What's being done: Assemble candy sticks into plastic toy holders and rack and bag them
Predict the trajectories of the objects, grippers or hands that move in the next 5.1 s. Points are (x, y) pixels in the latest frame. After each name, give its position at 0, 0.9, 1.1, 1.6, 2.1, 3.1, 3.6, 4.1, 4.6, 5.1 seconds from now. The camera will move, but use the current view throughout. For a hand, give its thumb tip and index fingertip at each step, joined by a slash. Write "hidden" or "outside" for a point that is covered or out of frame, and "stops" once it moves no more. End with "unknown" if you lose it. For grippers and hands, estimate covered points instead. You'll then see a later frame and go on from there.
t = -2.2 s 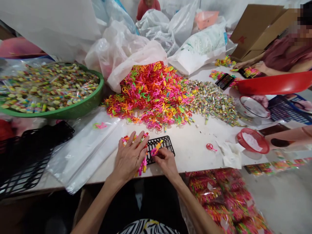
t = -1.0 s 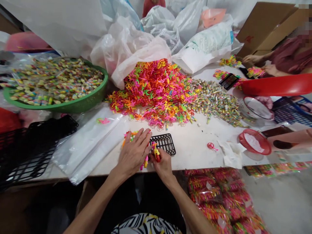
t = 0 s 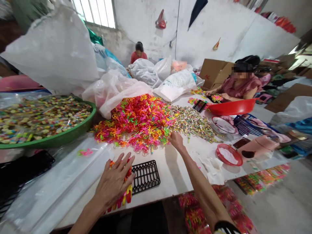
green toy candy holder: (168, 133) (133, 166) (134, 166) (134, 166) hidden hidden hidden hidden hidden hidden
orange and red toy candy holder: hidden hidden (166, 138) (151, 162) (139, 182) hidden hidden hidden hidden hidden
green and pink toy candy holder: hidden hidden hidden (166, 151) (166, 151) (166, 150) (162, 156) (140, 160) hidden hidden
right hand: (171, 137)/(170, 137) (144, 162)/(142, 159) (167, 136)/(166, 137) (149, 169)/(149, 169) (138, 185)/(138, 187) (169, 145)/(166, 147) (165, 162)/(165, 159) (136, 166)/(137, 167) (148, 153)/(147, 152) (172, 149)/(173, 150)

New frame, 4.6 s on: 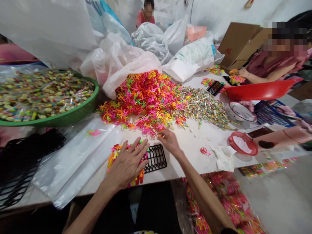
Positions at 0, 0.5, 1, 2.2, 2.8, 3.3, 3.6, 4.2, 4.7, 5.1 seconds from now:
yellow toy candy holder: hidden hidden (176, 130) (159, 156) (147, 162) hidden hidden hidden hidden hidden
orange toy candy holder: hidden hidden hidden (180, 122) (180, 122) (182, 122) (175, 140) (153, 146) hidden hidden
right hand: (157, 138)/(156, 137) (182, 135)/(182, 135) (176, 134)/(175, 135) (151, 161)/(150, 163) (148, 171)/(144, 171) (188, 124)/(186, 124) (167, 145)/(169, 144) (147, 151)/(147, 151) (183, 125)/(182, 124) (186, 129)/(185, 128)

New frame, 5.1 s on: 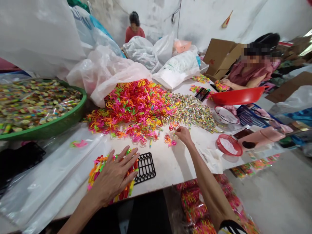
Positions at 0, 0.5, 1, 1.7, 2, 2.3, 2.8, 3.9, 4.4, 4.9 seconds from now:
orange toy candy holder with red wheels: (174, 127) (155, 152) (148, 171) hidden hidden hidden hidden hidden hidden hidden
pink and red toy candy holder: hidden hidden hidden hidden (154, 137) (160, 144) (141, 152) hidden hidden hidden
orange and magenta toy candy holder: hidden hidden hidden hidden hidden hidden hidden (154, 152) (146, 176) (136, 182)
right hand: (177, 134)/(176, 133) (154, 162)/(157, 159) (139, 178)/(141, 175) (151, 158)/(149, 158) (155, 139)/(157, 139) (164, 146)/(164, 146) (139, 159)/(138, 159) (149, 161)/(150, 159) (142, 177)/(143, 182) (145, 172)/(142, 172)

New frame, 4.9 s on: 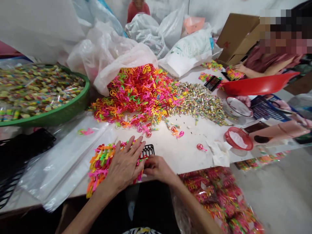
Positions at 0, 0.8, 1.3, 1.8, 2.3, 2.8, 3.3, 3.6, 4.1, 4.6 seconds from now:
black plastic grid rack: (125, 164) (125, 164) (125, 164) (125, 164) (125, 164) (125, 164) (125, 164) (115, 160) stops
yellow-orange toy candy holder: hidden (156, 137) (153, 139) (143, 145) (142, 149) hidden hidden hidden hidden hidden
pink toy candy holder with red wheels: hidden hidden hidden hidden hidden (149, 129) (151, 149) (145, 158) (154, 154) (141, 158)
left hand: (143, 159)/(146, 143) (143, 159)/(149, 146) (140, 159)/(148, 150) (145, 162)/(149, 145) (145, 162)/(143, 139) (140, 158)/(143, 146) (135, 160)/(144, 151) (136, 158)/(144, 153) (142, 163)/(145, 162) (131, 153)/(138, 142)
right hand: (150, 161)/(147, 160) (163, 138)/(163, 132) (153, 145)/(154, 142) (145, 150)/(142, 147) (144, 149)/(142, 150) (152, 133)/(149, 133) (148, 157)/(149, 154) (141, 162)/(141, 162) (147, 159)/(150, 159) (139, 160)/(138, 161)

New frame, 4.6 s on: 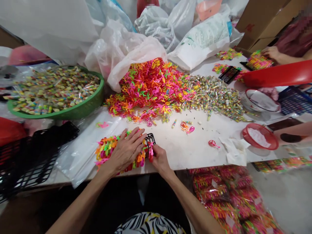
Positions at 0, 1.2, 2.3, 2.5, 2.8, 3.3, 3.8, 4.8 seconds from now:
black plastic grid rack: (128, 150) (122, 156) stops
pink and green toy candy holder: hidden hidden hidden hidden hidden (162, 124) (159, 139) (148, 158)
left hand: (142, 145)/(147, 135) (141, 149)/(141, 134) (147, 154)/(151, 138) (150, 155)/(154, 139) (148, 150)/(151, 134) (148, 149)/(151, 135) (147, 153)/(151, 139) (147, 147)/(150, 134)
right hand: (149, 152)/(149, 153) (162, 128)/(162, 128) (149, 143)/(147, 142) (152, 126)/(150, 125) (154, 116)/(150, 115) (167, 123)/(165, 124) (160, 146)/(159, 144) (153, 159)/(149, 160)

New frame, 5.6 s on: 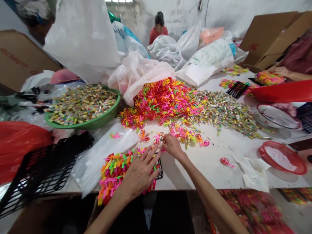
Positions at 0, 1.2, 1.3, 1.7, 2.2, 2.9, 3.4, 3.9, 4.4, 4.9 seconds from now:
orange and pink toy candy holder: (145, 136) (151, 134) (159, 136) (164, 159) (173, 162) (174, 168) (159, 167) hidden hidden hidden
pink toy candy holder: hidden hidden hidden hidden hidden hidden hidden (170, 130) (158, 134) (158, 134)
lime and yellow toy candy holder: hidden hidden hidden hidden hidden hidden hidden hidden (165, 126) (169, 150)
left hand: (159, 169)/(163, 155) (158, 169)/(161, 152) (158, 169)/(161, 152) (159, 167)/(161, 152) (162, 165)/(165, 150) (154, 162)/(160, 151) (160, 167)/(164, 152) (160, 166)/(164, 155) (160, 166)/(164, 154) (158, 166)/(162, 150)
right hand: (163, 144)/(162, 143) (159, 137)/(156, 136) (165, 144)/(163, 142) (163, 169)/(163, 168) (169, 164)/(169, 165) (161, 175)/(162, 172) (160, 174)/(156, 174) (174, 131)/(173, 128) (171, 128)/(170, 128) (163, 155)/(164, 155)

